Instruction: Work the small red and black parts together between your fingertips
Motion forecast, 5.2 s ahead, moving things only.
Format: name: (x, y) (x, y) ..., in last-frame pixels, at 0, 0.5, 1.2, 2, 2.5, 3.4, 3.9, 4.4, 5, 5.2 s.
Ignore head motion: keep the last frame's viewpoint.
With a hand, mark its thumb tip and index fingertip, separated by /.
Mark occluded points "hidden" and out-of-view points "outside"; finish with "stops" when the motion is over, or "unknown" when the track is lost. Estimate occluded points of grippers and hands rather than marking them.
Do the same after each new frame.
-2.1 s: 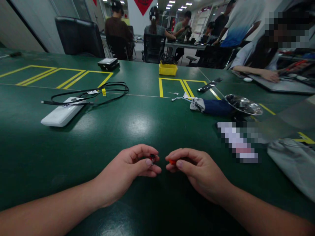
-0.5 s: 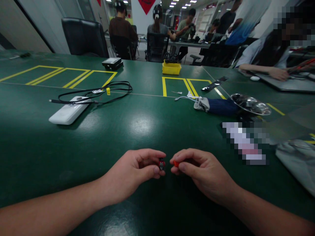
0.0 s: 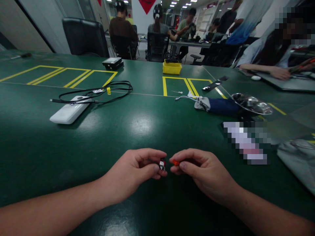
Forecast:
small black and red switch part with metal tip: (162, 165) (165, 175) (162, 176) (162, 182) (162, 181) (161, 172) (161, 173) (161, 173) (161, 173) (160, 176)
small orange-red plastic cap: (176, 163) (171, 177) hidden hidden hidden (170, 174) (170, 174) (170, 174) (170, 174) (172, 176)
left hand: (161, 168)/(167, 156) (164, 181)/(170, 171) (157, 181)/(163, 171) (158, 186)/(162, 178) (157, 185)/(162, 177) (157, 177)/(162, 167) (159, 195)/(144, 208) outside (159, 182)/(167, 167) (157, 179)/(167, 176)
right hand: (182, 166)/(174, 160) (177, 181)/(173, 181) (173, 184)/(166, 173) (174, 184)/(167, 183) (176, 177)/(169, 178) (174, 176)/(171, 172) (186, 174)/(205, 184) (176, 231)/outside (174, 179)/(169, 172) (176, 179)/(171, 178)

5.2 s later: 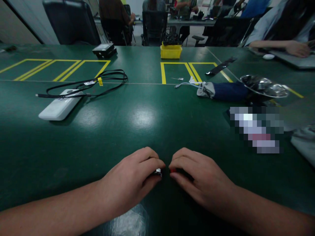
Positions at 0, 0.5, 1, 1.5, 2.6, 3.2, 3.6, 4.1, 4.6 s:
left hand: (156, 175)/(166, 171) (154, 176)/(168, 176) (153, 171)/(157, 172) (155, 172)/(157, 168) outside outside outside outside outside
right hand: (176, 173)/(171, 172) (180, 171)/(168, 170) (177, 171)/(165, 164) (176, 172)/(164, 167) outside outside outside stops

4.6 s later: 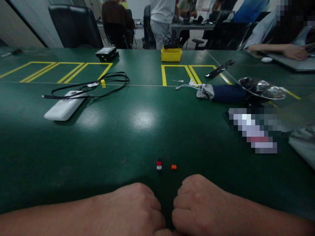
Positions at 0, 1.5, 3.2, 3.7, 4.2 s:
left hand: outside (153, 171)/(165, 169) outside unknown
right hand: (173, 233)/(188, 231) (180, 172)/(171, 171) outside unknown

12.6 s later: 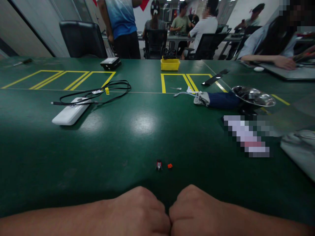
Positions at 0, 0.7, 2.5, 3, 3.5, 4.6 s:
left hand: outside (156, 172)/(168, 168) unknown
right hand: (175, 234)/(184, 235) (177, 170)/(171, 168) unknown

